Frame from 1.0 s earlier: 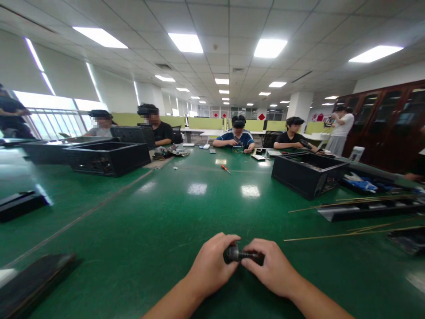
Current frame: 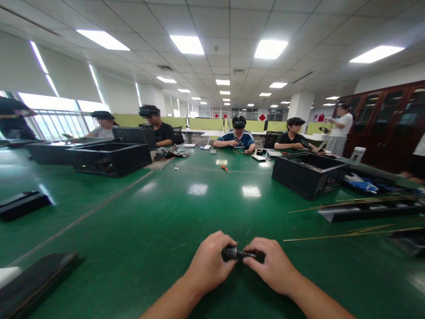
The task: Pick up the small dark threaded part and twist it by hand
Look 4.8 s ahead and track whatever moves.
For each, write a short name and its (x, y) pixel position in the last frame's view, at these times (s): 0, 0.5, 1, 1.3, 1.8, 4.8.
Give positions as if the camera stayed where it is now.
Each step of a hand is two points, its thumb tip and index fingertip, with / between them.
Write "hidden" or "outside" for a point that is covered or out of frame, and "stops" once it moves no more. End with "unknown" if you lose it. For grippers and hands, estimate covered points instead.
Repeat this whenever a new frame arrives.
small metal nut: (246, 254) (247, 254) (249, 252) (250, 252) (254, 250) hidden
right hand: (245, 260)/(244, 259) (246, 259)/(246, 259) (249, 258)/(249, 258) (252, 258)/(251, 256) (255, 256)/(254, 254) (244, 282)/(233, 263)

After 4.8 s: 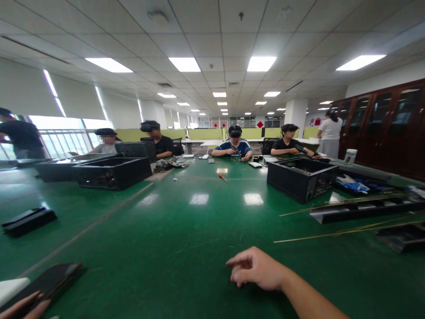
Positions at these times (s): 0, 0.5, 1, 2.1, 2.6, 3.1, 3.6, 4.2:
right hand: (234, 282)/(225, 267) (234, 282)/(225, 266) (234, 278)/(228, 246) (235, 266)/(234, 265) (236, 265)/(235, 265) (236, 266)/(235, 267) (237, 266)/(236, 266) (239, 266)/(239, 267)

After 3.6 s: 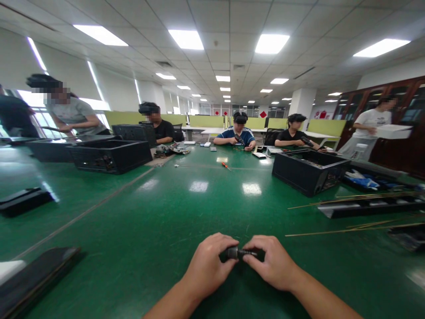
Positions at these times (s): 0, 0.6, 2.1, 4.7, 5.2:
dark threaded shaft with metal collar: (235, 253) (235, 251) (228, 243) hidden hidden
dark threaded shaft with metal collar: hidden hidden hidden (58, 313) (135, 267)
small metal nut: (245, 253) (246, 252) (253, 246) hidden hidden
left hand: (234, 260)/(240, 248) (233, 259)/(239, 247) (226, 250)/(230, 239) unknown
right hand: (245, 258)/(244, 258) (247, 258)/(246, 260) (253, 252)/(251, 251) (239, 306)/(226, 281) (239, 309)/(225, 277)

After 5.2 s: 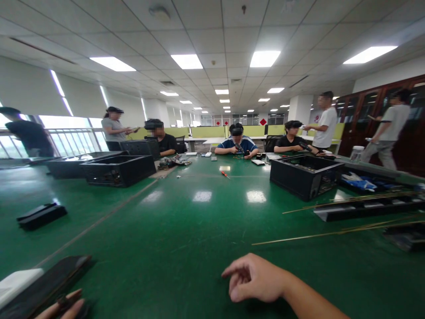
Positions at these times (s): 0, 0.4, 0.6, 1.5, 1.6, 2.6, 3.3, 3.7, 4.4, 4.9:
dark threaded shaft with metal collar: (141, 268) (177, 247) (188, 240) (233, 256) (233, 257) (232, 255) (231, 256) (230, 254) (228, 251) (227, 249)
small metal nut: hidden hidden hidden hidden hidden (240, 255) (241, 255) (242, 254) (245, 252) (248, 249)
right hand: (233, 308)/(221, 279) (232, 306)/(221, 280) (234, 278)/(227, 257) (241, 262)/(238, 257) (241, 261)/(239, 259) (242, 260)/(241, 260) (243, 259)/(242, 259) (245, 259)/(244, 259) (247, 257)/(247, 255) (247, 254)/(247, 254)

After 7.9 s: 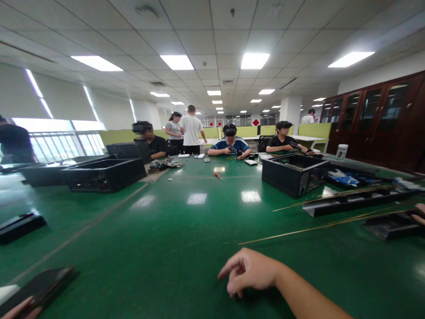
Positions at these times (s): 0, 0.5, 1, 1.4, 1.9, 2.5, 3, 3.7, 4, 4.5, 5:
dark threaded shaft with metal collar: hidden hidden hidden (214, 242) (215, 250) (217, 250) (216, 250) (215, 249) (215, 249) (213, 247) (208, 242)
small metal nut: hidden hidden hidden hidden hidden (223, 249) (224, 250) (225, 248) (226, 248) (228, 244) (231, 240)
right hand: (230, 298)/(218, 284) (230, 298)/(218, 283) (227, 286)/(220, 272) (225, 256)/(231, 235) (222, 264)/(219, 244) (221, 255)/(220, 251) (223, 254)/(221, 252) (225, 252)/(223, 252) (226, 252)/(223, 251) (226, 248)/(225, 250) (229, 240)/(231, 250)

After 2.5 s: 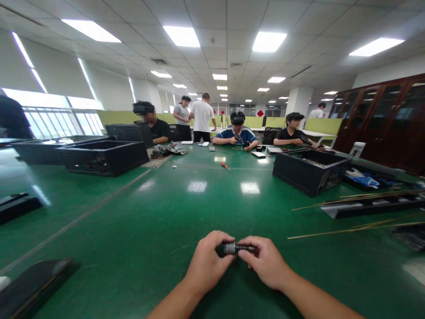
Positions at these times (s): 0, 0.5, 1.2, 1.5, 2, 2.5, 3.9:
dark threaded shaft with metal collar: (233, 248) (233, 248) (232, 246) (231, 246) (230, 244) (224, 238) hidden
small metal nut: (240, 247) (241, 249) (243, 246) (244, 246) (246, 243) (250, 238) (249, 261)
left hand: (232, 253)/(234, 244) (232, 254)/(233, 244) (230, 253)/(233, 242) (229, 252)/(232, 242) (227, 250)/(230, 239) (223, 244)/(224, 233) (204, 282)/(205, 256)
right hand: (239, 253)/(236, 249) (241, 253)/(237, 250) (243, 251)/(240, 250) (244, 252)/(240, 249) (245, 247)/(242, 248) (248, 238)/(249, 248) (250, 276)/(239, 261)

